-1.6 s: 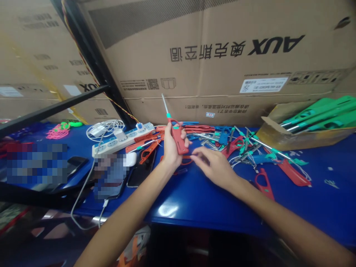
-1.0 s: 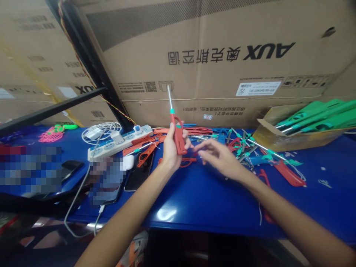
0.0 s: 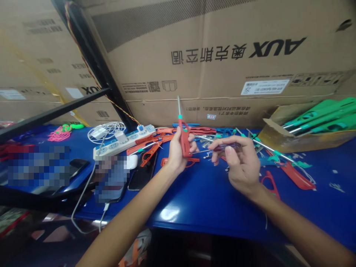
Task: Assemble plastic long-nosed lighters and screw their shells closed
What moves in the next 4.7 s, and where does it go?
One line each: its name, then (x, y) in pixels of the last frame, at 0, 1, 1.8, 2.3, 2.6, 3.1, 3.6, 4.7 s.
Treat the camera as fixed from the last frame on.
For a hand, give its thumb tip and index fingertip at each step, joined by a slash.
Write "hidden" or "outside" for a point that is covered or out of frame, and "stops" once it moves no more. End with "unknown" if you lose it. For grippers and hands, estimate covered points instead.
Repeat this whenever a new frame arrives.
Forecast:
red long-nosed lighter: (183, 136) (185, 136) (185, 136) (186, 137) (182, 135) (179, 130) (178, 127) (174, 124)
small screwdriver: (217, 149) (217, 149) (216, 148) (215, 150) (213, 148) (210, 153) (212, 148) (205, 152)
left hand: (181, 126)/(191, 129) (182, 126)/(192, 131) (183, 126)/(191, 133) (184, 126)/(192, 136) (181, 125)/(189, 133) (177, 122)/(185, 128) (180, 119)/(184, 126) (175, 116)/(183, 120)
right hand: (226, 149)/(223, 143) (223, 149)/(219, 140) (225, 147)/(223, 140) (218, 152)/(215, 140) (219, 149)/(217, 136) (210, 148)/(215, 156) (210, 148)/(210, 149) (206, 155)/(206, 151)

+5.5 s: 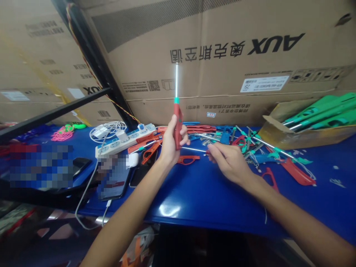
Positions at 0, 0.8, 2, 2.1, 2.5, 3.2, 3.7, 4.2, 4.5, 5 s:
right hand: (208, 148)/(210, 158) (205, 151)/(206, 150) (205, 149)/(205, 149) (205, 150)/(205, 147) (205, 149)/(206, 151) (205, 149)/(206, 150) (206, 148)/(210, 155) (207, 146)/(211, 158) (204, 151)/(205, 151) (205, 149)/(206, 148)

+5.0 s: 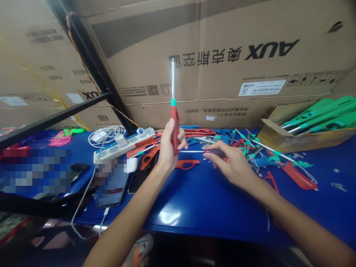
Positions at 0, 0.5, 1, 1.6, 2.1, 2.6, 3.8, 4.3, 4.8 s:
red long-nosed lighter: (175, 123) (177, 123) (181, 123) (171, 110) (189, 135) (209, 141) (219, 138) (270, 129) (323, 119)
small screwdriver: (205, 151) (205, 155) (200, 159) (198, 159) hidden hidden hidden (200, 163) (200, 163)
left hand: (175, 117)/(182, 122) (178, 117)/(184, 123) (181, 120)/(188, 126) (173, 121)/(173, 115) (196, 134)/(195, 133) (207, 145)/(207, 146) (207, 151)/(206, 155) (171, 136)/(171, 137) (168, 144)/(168, 140)
right hand: (204, 154)/(205, 152) (203, 153)/(207, 163) (199, 160)/(196, 165) (201, 162)/(195, 165) (205, 153)/(206, 149) (211, 145)/(211, 147) (218, 141)/(219, 139) unknown

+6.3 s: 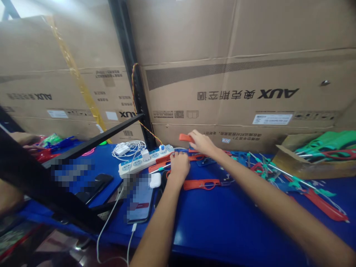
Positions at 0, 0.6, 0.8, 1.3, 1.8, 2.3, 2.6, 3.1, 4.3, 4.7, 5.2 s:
red lighter shell half: (190, 139) (238, 188) (234, 196) stops
metal nozzle tube with green tip and wires: hidden hidden hidden hidden hidden hidden hidden hidden (223, 154) (226, 162) (225, 183)
left hand: (188, 159)/(186, 158) (198, 157)/(198, 155) (209, 163)/(208, 162) (215, 166)/(214, 167) (199, 154)/(203, 156) (207, 161)/(206, 155) (219, 163)/(219, 156) (218, 164)/(217, 165) (233, 164)/(236, 161) (243, 174)/(236, 185) (219, 192)/(226, 182)
right hand: (187, 143)/(187, 137) (241, 197)/(232, 181) (239, 206)/(234, 193) (246, 187)/(239, 180) (256, 179)/(254, 181) (260, 173)/(258, 177) (260, 168)/(258, 172) (253, 165)/(249, 166) (242, 169)/(236, 171) (243, 169)/(238, 170) (242, 182)/(231, 176)

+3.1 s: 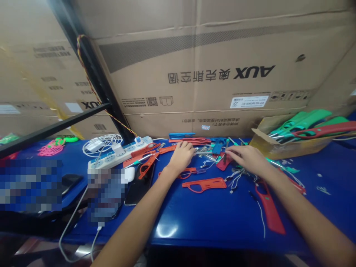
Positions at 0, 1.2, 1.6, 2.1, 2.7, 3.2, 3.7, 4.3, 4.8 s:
metal nozzle tube with green tip and wires: hidden (193, 143) (198, 151) (193, 174) (188, 155) (180, 164) stops
left hand: (195, 153)/(194, 154) (204, 153)/(209, 149) (214, 162)/(208, 173) (188, 183)/(195, 172) (185, 156)/(189, 150) (190, 165)/(179, 170) (191, 167)/(181, 170) (189, 165)/(187, 166) (191, 168)/(192, 165)
right hand: (227, 152)/(224, 152) (211, 158)/(207, 160) (213, 157)/(209, 159) (207, 172)/(199, 166) (209, 165)/(208, 156) (207, 168)/(209, 166) (208, 165)/(209, 165) (205, 170)/(205, 168) (209, 165)/(209, 162)

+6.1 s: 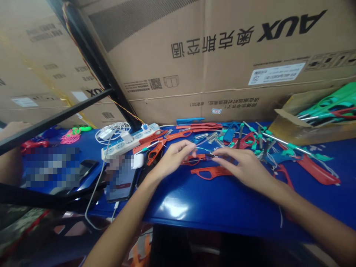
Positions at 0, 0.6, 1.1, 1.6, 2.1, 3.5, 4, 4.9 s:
red lighter shell half: (213, 172) (213, 172) (216, 171) (215, 172) (214, 173) (222, 177) (226, 177) (225, 175)
metal nozzle tube with green tip and wires: (186, 151) (188, 159) (186, 172) (186, 173) (184, 174) (187, 180) stops
left hand: (196, 144)/(195, 155) (197, 161)/(203, 154) (194, 173)/(198, 171) (195, 172)/(197, 171) (195, 174)/(196, 171) (200, 179)/(200, 179) (216, 164)/(213, 164) (205, 153)/(202, 152)
right hand: (215, 158)/(211, 157) (220, 164)/(217, 164) (220, 175)/(215, 172) (221, 174)/(215, 172) (222, 175)/(214, 173) (225, 174)/(218, 169) (228, 170)/(231, 174) (231, 143)/(230, 145)

